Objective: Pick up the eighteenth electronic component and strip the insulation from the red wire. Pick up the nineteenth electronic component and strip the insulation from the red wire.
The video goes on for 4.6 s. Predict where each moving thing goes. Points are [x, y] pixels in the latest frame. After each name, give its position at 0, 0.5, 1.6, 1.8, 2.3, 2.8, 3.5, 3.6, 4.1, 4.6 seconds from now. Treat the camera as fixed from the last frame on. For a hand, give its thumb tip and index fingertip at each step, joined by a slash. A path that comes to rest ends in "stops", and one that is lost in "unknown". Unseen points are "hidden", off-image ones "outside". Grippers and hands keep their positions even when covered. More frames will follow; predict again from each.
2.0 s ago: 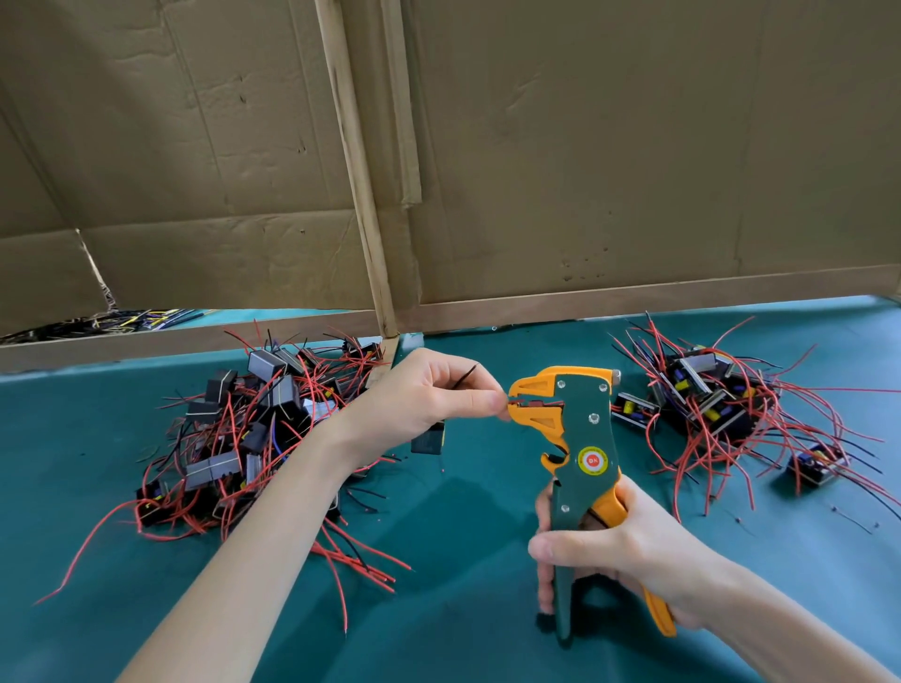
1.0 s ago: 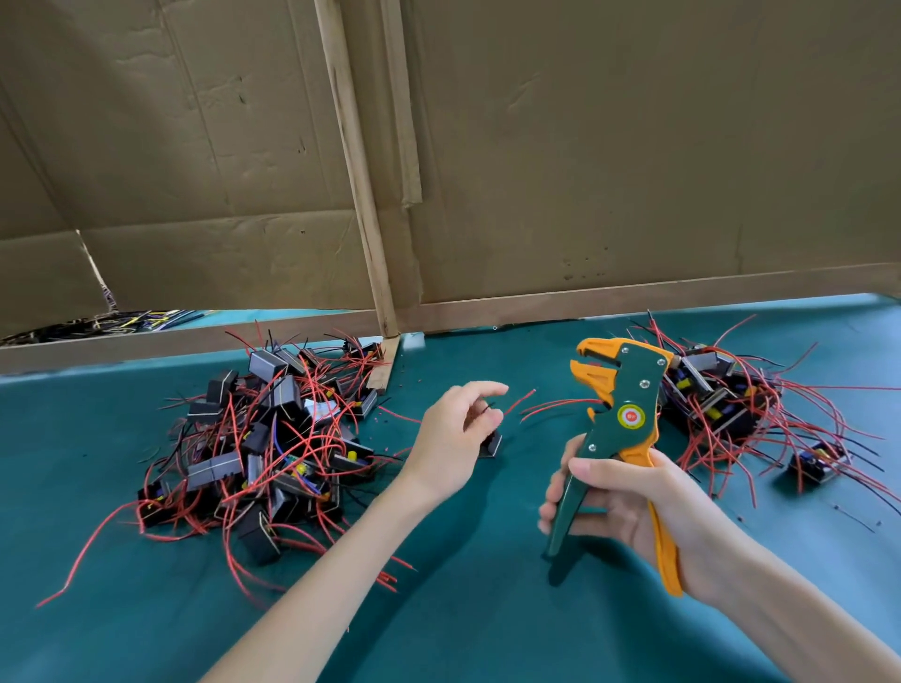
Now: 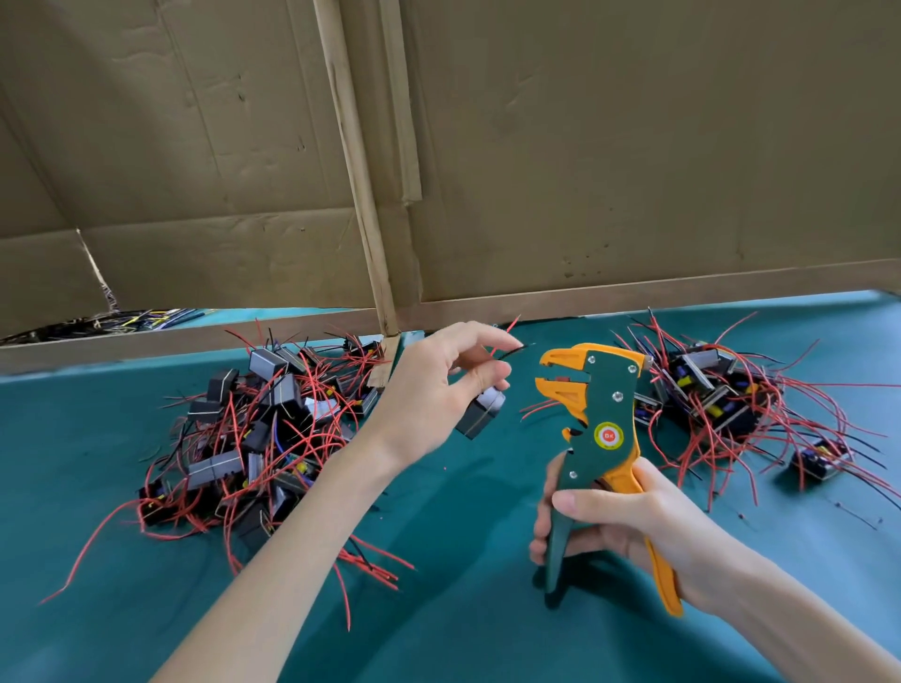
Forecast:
black component with red wires: [479, 413] [470, 429] [459, 434] [454, 433] [454, 436] [448, 367] [683, 394] stops
black component with red wires: [369, 401] [369, 401] [369, 401] [369, 401] [369, 401] [369, 401] [369, 401] [376, 402] [412, 408] [452, 413]
left hand: [504, 366]/[521, 350] [517, 386]/[525, 385] [518, 393]/[526, 392] [516, 392]/[522, 392] [516, 392]/[517, 394] [472, 309]/[483, 313] [507, 365]/[506, 350] [424, 381]/[416, 370] [378, 406]/[373, 386] [453, 426]/[456, 391]
right hand: [543, 511]/[541, 496] [542, 513]/[540, 500] [546, 521]/[544, 508] [545, 522]/[549, 514] [528, 504]/[580, 539] [548, 501]/[535, 497] [565, 497]/[544, 487] [563, 498]/[544, 487] [565, 494]/[550, 490] [568, 499]/[550, 491]

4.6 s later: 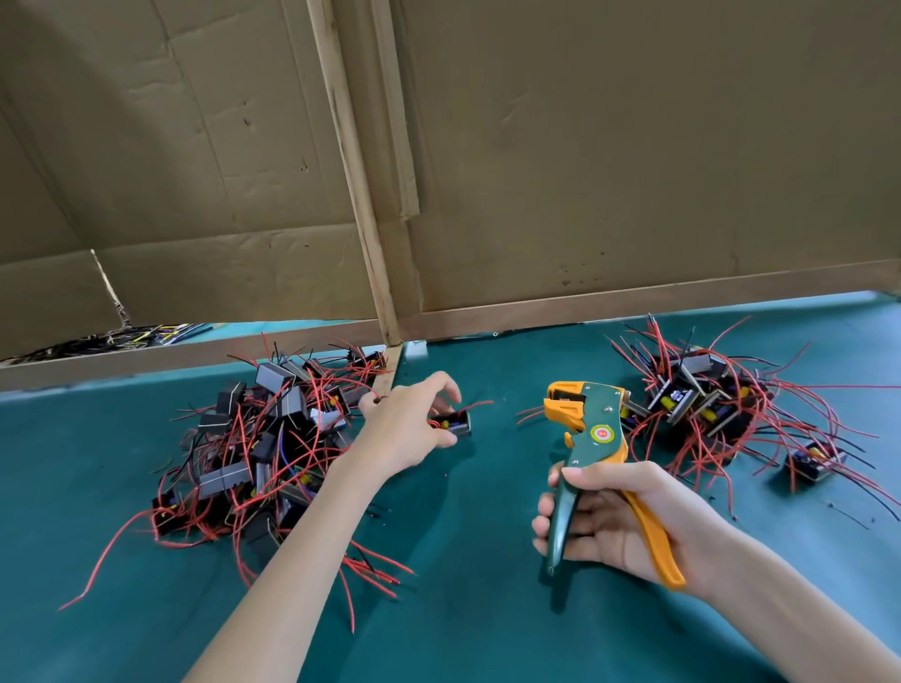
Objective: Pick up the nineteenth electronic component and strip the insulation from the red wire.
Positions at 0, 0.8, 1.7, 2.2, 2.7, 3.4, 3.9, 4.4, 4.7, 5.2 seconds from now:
green and orange wire stripper: [598, 453] [598, 453] hidden hidden hidden hidden hidden hidden [573, 498] [589, 460]
black component with red wires: [450, 421] [469, 444] hidden hidden hidden hidden hidden hidden [443, 467] [445, 490]
left hand: [453, 433]/[455, 399] [490, 430]/[482, 425] unknown

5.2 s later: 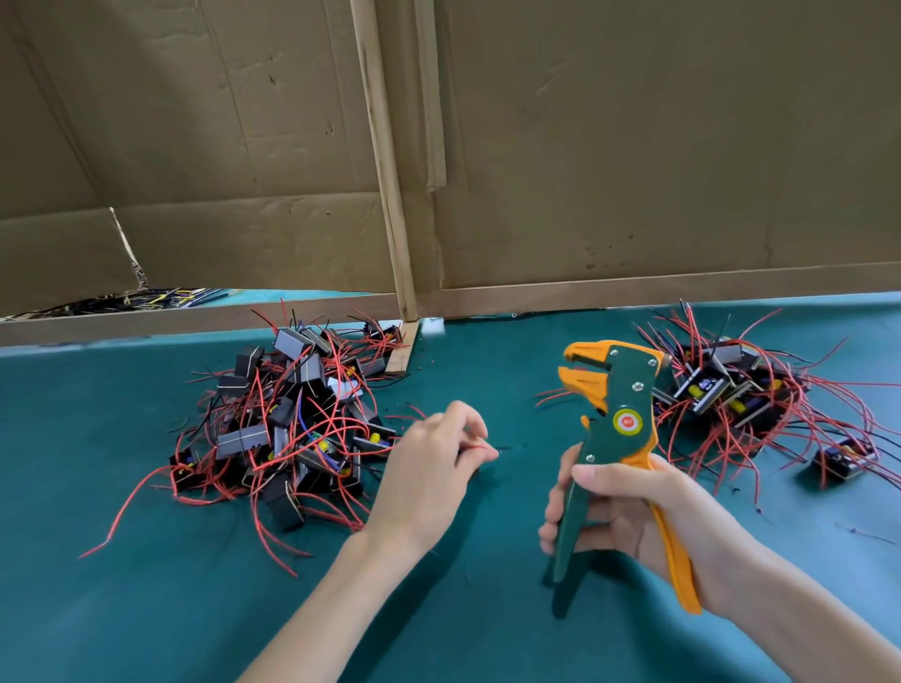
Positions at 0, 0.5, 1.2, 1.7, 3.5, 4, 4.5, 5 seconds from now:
green and orange wire stripper: [622, 441] [623, 439] [614, 446] [604, 461] hidden hidden hidden [630, 434]
black component with red wires: [471, 461] [467, 480] [462, 477] [484, 440] hidden hidden hidden [481, 417]
left hand: [494, 447]/[486, 439] [489, 465]/[487, 461] [481, 446]/[491, 450] [491, 402]/[512, 404] unknown
right hand: [566, 503]/[553, 488] [572, 486]/[558, 487] [566, 502]/[552, 500] [563, 524]/[553, 519] unknown

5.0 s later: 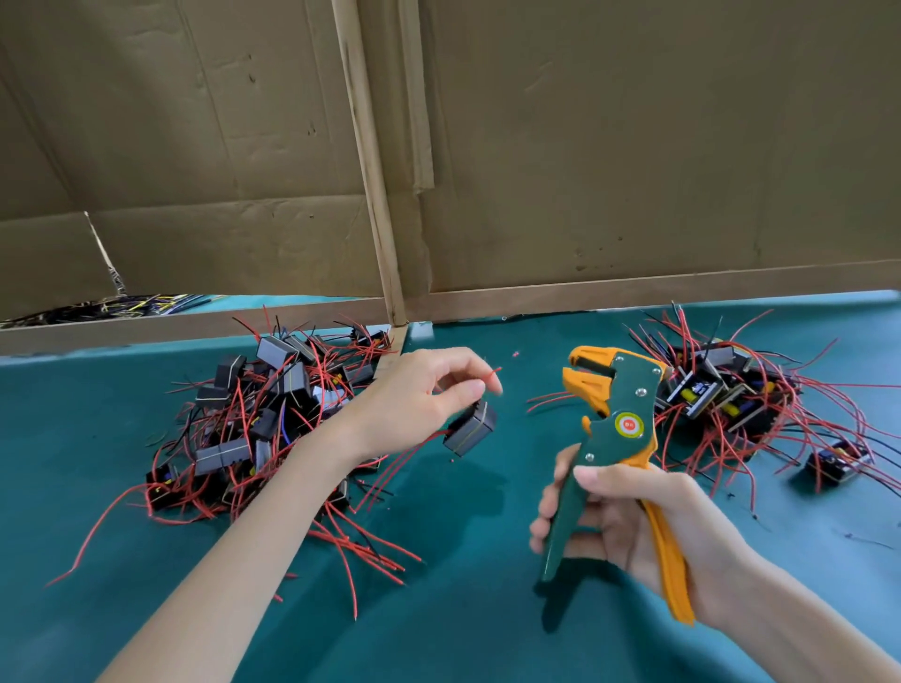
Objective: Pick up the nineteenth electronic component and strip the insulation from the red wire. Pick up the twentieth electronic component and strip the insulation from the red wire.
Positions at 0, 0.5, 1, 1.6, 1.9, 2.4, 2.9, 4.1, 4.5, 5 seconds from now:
black component with red wires: [470, 428] [716, 311] [737, 377] stops
black component with red wires: [359, 452] [359, 452] [359, 452] [359, 452] [369, 459] [413, 429] [480, 397] [486, 385] stops
left hand: [481, 385]/[500, 387] [675, 282]/[679, 269] [525, 342]/[549, 332] [382, 445]/[390, 444] [365, 464]/[391, 450] [430, 431]/[432, 407] [499, 373]/[493, 369] [495, 356]/[515, 351] [487, 348]/[493, 353] [487, 349]/[483, 349]
right hand: [575, 502]/[548, 485] [593, 486]/[559, 471] [588, 477]/[567, 472] [597, 484]/[569, 473] [594, 482]/[567, 472] [585, 481]/[566, 477] [578, 493]/[561, 485] [578, 485]/[558, 488] [576, 494]/[556, 489] [578, 487]/[557, 489]

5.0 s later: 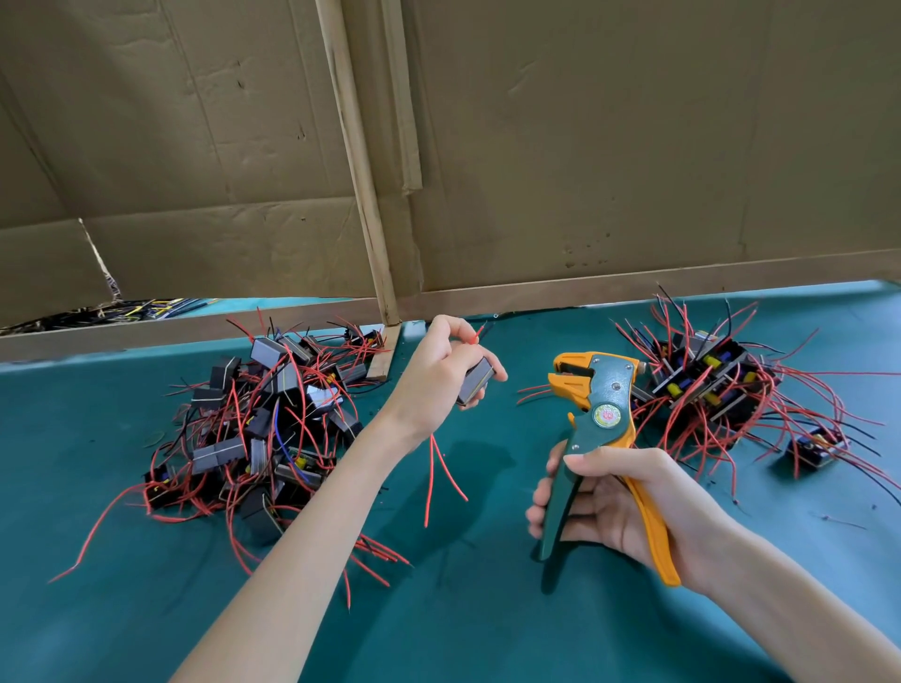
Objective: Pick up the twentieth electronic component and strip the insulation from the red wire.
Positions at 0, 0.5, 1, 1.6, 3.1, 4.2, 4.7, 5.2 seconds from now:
black component with red wires: [474, 380] [487, 387] [477, 393] [478, 399] [477, 398] [480, 400] [477, 384] [487, 391]
left hand: [474, 345]/[470, 345] [502, 353]/[520, 360] [507, 362]/[511, 365] [517, 369]/[522, 377] [514, 367]/[515, 373] [513, 374]/[503, 370] [504, 358]/[504, 363] [521, 362]/[524, 373]
right hand: [563, 475]/[542, 478] [558, 480]/[539, 481] [548, 496]/[536, 488] [547, 500]/[538, 489] [545, 501]/[536, 493] [532, 503]/[579, 527] [549, 481]/[544, 478] [539, 499]/[535, 492]

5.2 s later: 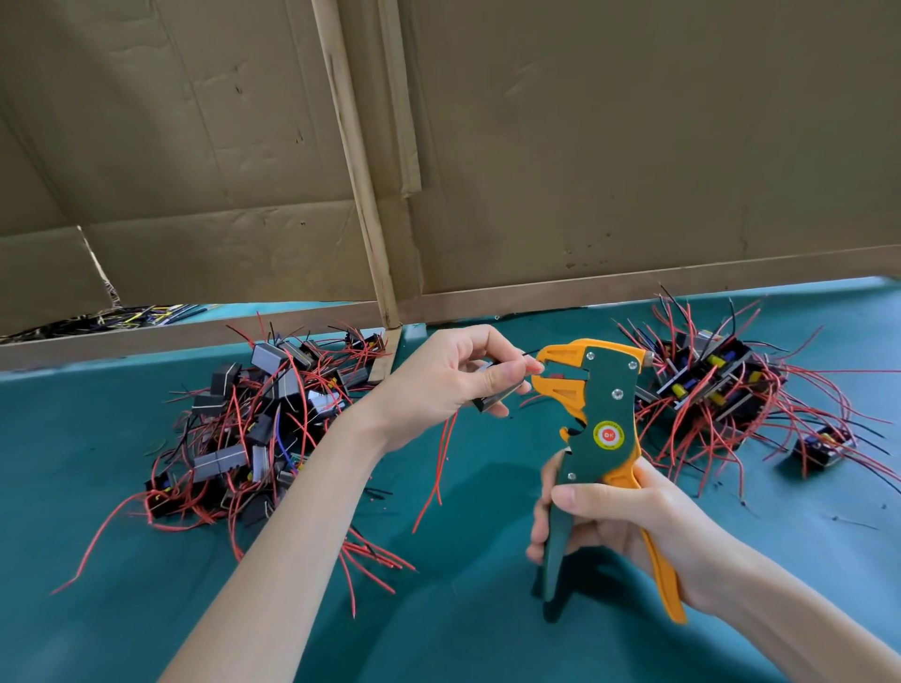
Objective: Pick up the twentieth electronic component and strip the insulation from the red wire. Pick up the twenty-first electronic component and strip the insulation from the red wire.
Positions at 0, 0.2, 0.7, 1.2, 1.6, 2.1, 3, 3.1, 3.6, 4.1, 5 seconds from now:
black component with red wires: [491, 396] [489, 400] [477, 402] [479, 401] [476, 403] [469, 404] [599, 298] [673, 307] [722, 364] stops
black component with red wires: hidden hidden hidden hidden hidden hidden [360, 430] [360, 430] hidden hidden [469, 434]
left hand: [525, 365]/[528, 376] [525, 374]/[527, 382] [516, 377]/[526, 381] [517, 380]/[512, 379] [518, 384]/[518, 383] [514, 382]/[512, 385] [593, 272]/[604, 281] [655, 272]/[663, 278] [485, 332]/[493, 313] [357, 430]/[365, 418] [471, 396]/[473, 411]
right hand: [546, 504]/[541, 497] [548, 504]/[544, 498] [541, 503]/[542, 501] [548, 508]/[548, 507] [547, 511]/[544, 507] [547, 526]/[561, 524] [556, 489]/[537, 487] [568, 499]/[532, 486] [577, 487]/[547, 476] [575, 479]/[553, 476] [573, 477]/[551, 476]

